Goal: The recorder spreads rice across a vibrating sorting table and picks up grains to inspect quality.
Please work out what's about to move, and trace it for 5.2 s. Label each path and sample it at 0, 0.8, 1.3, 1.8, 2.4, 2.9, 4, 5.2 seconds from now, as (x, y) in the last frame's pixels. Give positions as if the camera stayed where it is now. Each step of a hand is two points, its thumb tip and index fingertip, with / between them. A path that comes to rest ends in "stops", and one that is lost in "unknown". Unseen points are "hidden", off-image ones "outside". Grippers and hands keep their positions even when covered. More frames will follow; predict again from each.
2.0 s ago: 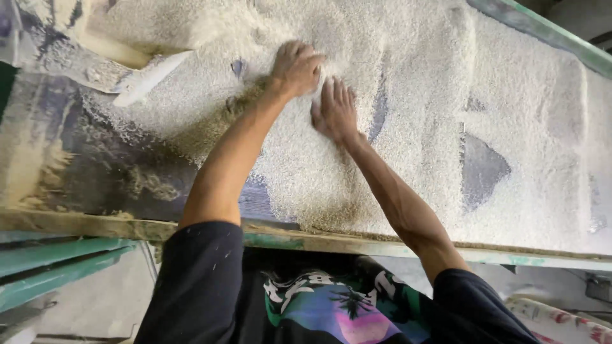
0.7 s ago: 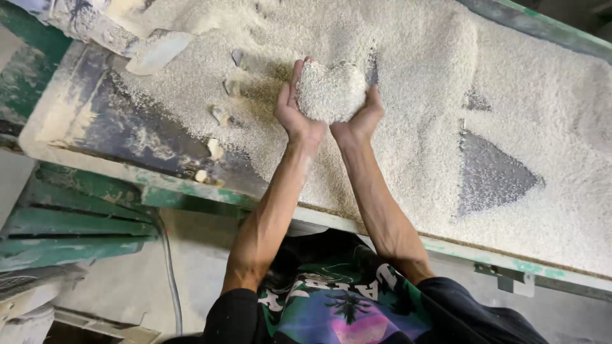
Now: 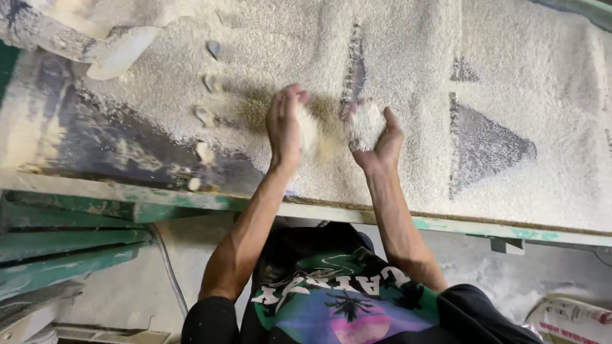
layer of white rice: (402, 96) (402, 96) (402, 96) (402, 96) (402, 96) (402, 96) (382, 94) (348, 66)
handful of white rice: (363, 124) (403, 119) (353, 178) (339, 136) (358, 149) (361, 186) hidden hidden
left hand: (285, 97)/(300, 87) (345, 148)/(366, 144) (346, 154)/(361, 159) (371, 101)/(370, 127) (398, 108)/(393, 141) (404, 143)/(397, 160) (300, 187)/(301, 180) (314, 22)/(305, 9)
right hand: (385, 111)/(367, 98) (427, 74)/(403, 87) (406, 120)/(391, 157) (373, 173)/(353, 166) (363, 189)/(347, 180) (371, 190)/(355, 178) (341, 190)/(329, 160) (317, 31)/outside

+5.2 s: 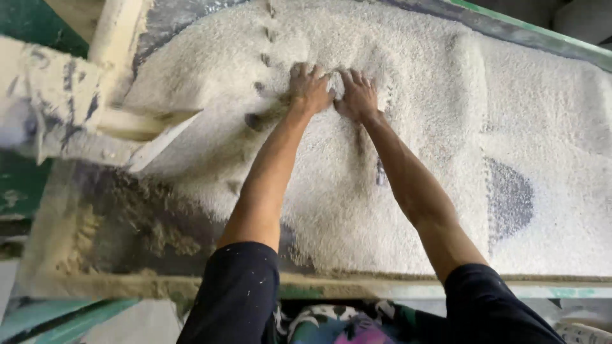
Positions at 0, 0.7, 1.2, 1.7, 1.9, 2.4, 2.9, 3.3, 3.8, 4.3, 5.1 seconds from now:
layer of white rice: (373, 143) (366, 196) (442, 208) (446, 199) (449, 190) (416, 172) (404, 181) (403, 174) (393, 171) (396, 138) (394, 179)
left hand: (334, 94)/(324, 77) (282, 258)/(282, 224) (426, 304)/(471, 291) (429, 155)/(435, 130) (396, 234)/(403, 209) (390, 246)/(396, 211) (407, 264)/(413, 232) (373, 278)/(394, 258) (322, 221)/(329, 184) (359, 83)/(354, 48) (309, 247)/(323, 207)
right hand: (337, 100)/(340, 66) (310, 260)/(297, 227) (466, 260)/(475, 236) (464, 304)/(456, 288) (442, 282)/(449, 249) (374, 154)/(383, 103) (391, 123)/(400, 96) (397, 246)/(396, 213) (343, 261)/(328, 232) (361, 104)/(376, 66) (347, 276)/(334, 233)

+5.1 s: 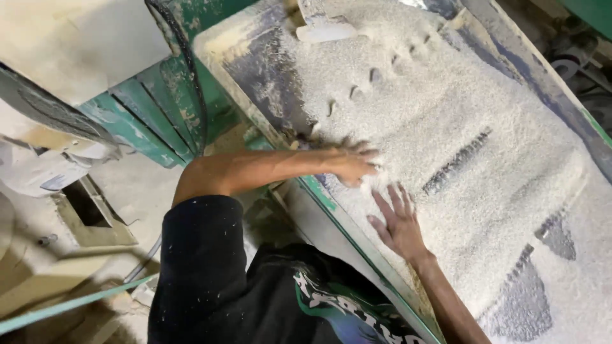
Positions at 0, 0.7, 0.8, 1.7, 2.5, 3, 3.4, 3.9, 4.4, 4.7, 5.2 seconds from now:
layer of white rice: (459, 172) (453, 196) (461, 204) (409, 166) (435, 221) (416, 197) (409, 195) (422, 184) (408, 185) (427, 190) (429, 178)
left hand: (354, 186)/(380, 171) (375, 224)/(399, 195) (360, 243)/(390, 225) (343, 194)/(355, 174) (445, 122)/(442, 110) (359, 126)/(367, 122) (306, 191)/(336, 172) (380, 228)/(398, 213) (416, 198)/(428, 174) (376, 233)/(381, 215) (328, 173)/(343, 157)
right hand: (371, 218)/(379, 190) (428, 255)/(451, 237) (405, 253)/(430, 229) (477, 151)/(486, 143) (374, 249)/(398, 237) (315, 179)/(333, 149) (360, 246)/(369, 222) (394, 225)/(419, 182) (416, 181)/(439, 153) (386, 228)/(399, 190) (342, 216)/(341, 169)

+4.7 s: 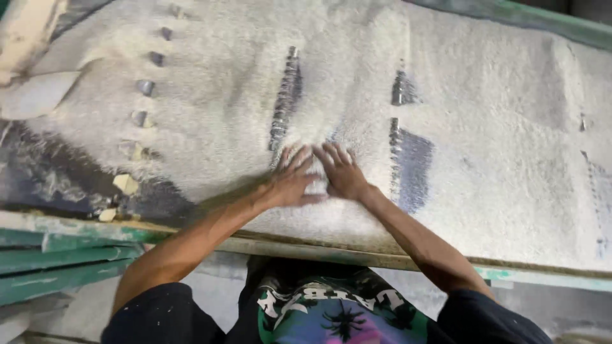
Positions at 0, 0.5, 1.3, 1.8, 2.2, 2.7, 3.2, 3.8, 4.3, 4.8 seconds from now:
layer of white rice: (335, 129) (322, 122) (291, 111) (282, 105) (296, 136) (339, 144) (369, 147) (372, 146) (391, 148) (400, 179)
left hand: (321, 202)/(318, 180) (243, 189)/(247, 162) (257, 46)/(256, 45) (211, 99)/(216, 98) (187, 178)/(200, 150) (308, 220)/(335, 195) (351, 83)/(339, 60) (307, 233)/(321, 201) (345, 237)/(354, 210) (371, 268)/(395, 264)
right hand: (331, 186)/(314, 148) (281, 214)/(244, 182) (261, 39)/(267, 29) (215, 102)/(230, 88) (205, 193)/(196, 171) (334, 184)/(333, 158) (396, 226)/(403, 200) (335, 120)/(344, 84) (354, 192)/(352, 174) (517, 335)/(538, 329)

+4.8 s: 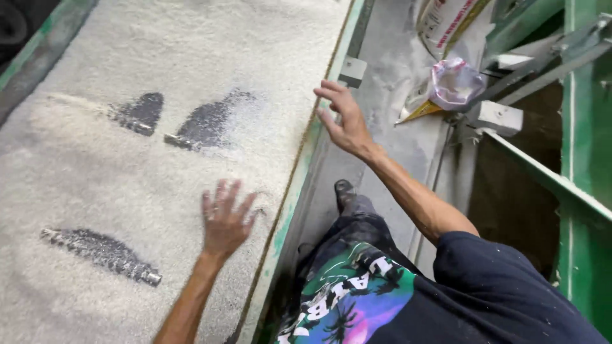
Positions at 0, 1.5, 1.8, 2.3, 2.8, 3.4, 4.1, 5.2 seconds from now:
layer of white rice: (153, 172) (175, 105) (162, 121) (150, 113) (136, 154) (126, 134) (149, 144) (124, 176)
left hand: (255, 214)/(252, 192) (197, 121)/(174, 109) (229, 130)/(218, 113) (160, 123)/(138, 111) (174, 168)/(145, 159) (249, 149)/(243, 122) (256, 143)/(230, 132) (251, 177)/(229, 154)
right hand: (319, 112)/(316, 93) (328, 64)/(326, 70) (279, 46)/(279, 45) (177, 84)/(153, 60) (76, 123)/(64, 105) (234, 115)/(187, 112) (253, 140)/(221, 129) (224, 151)/(206, 156)

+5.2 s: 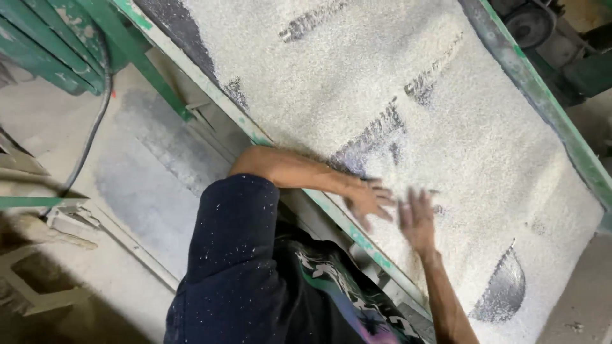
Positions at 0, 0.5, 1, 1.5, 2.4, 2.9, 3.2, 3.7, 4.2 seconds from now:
layer of white rice: (421, 134) (402, 146) (424, 125) (448, 140) (393, 143) (393, 143) (393, 143) (438, 175) (435, 178)
small handful of white rice: hidden hidden hidden hidden (417, 207) (428, 224) (393, 214) hidden hidden
left hand: (376, 232)/(396, 214) (395, 200)/(410, 184) (395, 243)/(416, 233) (417, 164)/(426, 163) (467, 193)/(454, 199) (401, 200)/(400, 200) (397, 193)/(411, 211) (390, 234)/(412, 217) (375, 206)/(394, 202)
right hand: (399, 210)/(401, 195) (421, 235)/(436, 222) (439, 225)/(443, 221) (386, 220)/(402, 214) (417, 213)/(413, 198) (455, 221)/(440, 216) (490, 222)/(452, 203) (391, 229)/(413, 225) (385, 237)/(376, 241)

